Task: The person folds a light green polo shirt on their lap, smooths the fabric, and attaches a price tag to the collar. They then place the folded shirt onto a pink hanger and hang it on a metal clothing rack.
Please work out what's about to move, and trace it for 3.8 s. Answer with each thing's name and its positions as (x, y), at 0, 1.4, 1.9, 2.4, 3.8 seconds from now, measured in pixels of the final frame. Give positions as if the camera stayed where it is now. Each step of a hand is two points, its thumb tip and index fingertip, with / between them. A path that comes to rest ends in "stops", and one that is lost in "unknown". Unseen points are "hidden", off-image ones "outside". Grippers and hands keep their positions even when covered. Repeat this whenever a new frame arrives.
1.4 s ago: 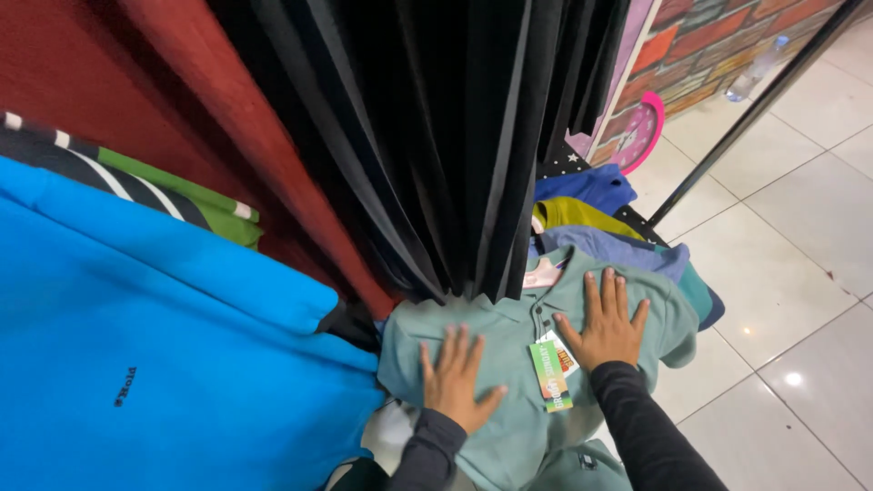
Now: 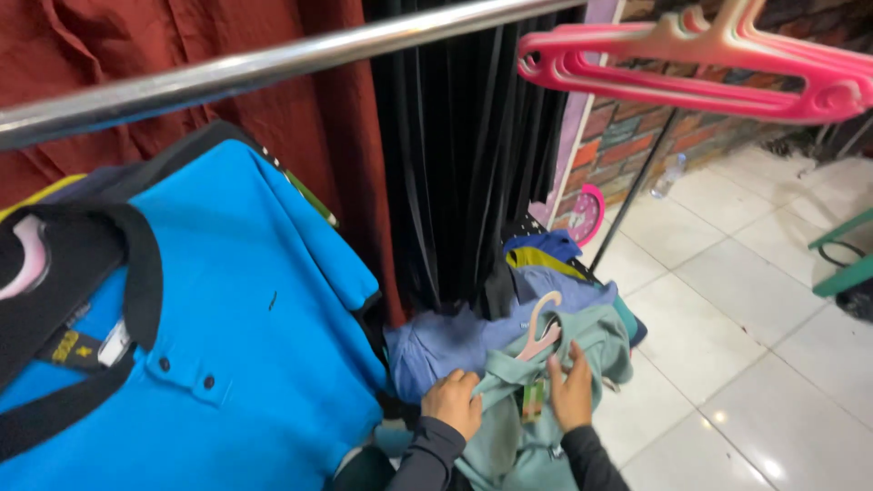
light green polo shirt on pink hanger: (532, 389) (564, 455) (536, 414) (471, 372) (418, 327)
left hand: (479, 396)/(474, 387) outside/(493, 459) unknown
right hand: (552, 358)/(572, 341) (626, 376)/(618, 366) (554, 323)/(557, 306) (445, 222)/(437, 202) (426, 153)/(416, 138)

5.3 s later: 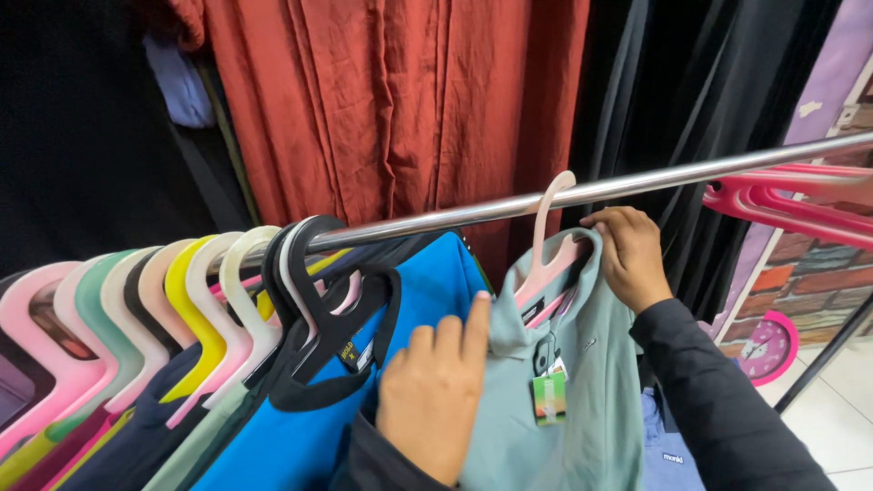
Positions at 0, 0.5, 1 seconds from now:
light green polo shirt on pink hanger: (566, 389) (559, 392) (549, 393)
left hand: (467, 347)/(482, 296) (466, 359)/(479, 310) (462, 368)/(478, 324)
right hand: (602, 223)/(584, 222) (587, 237)/(577, 217) (567, 250)/(597, 219)

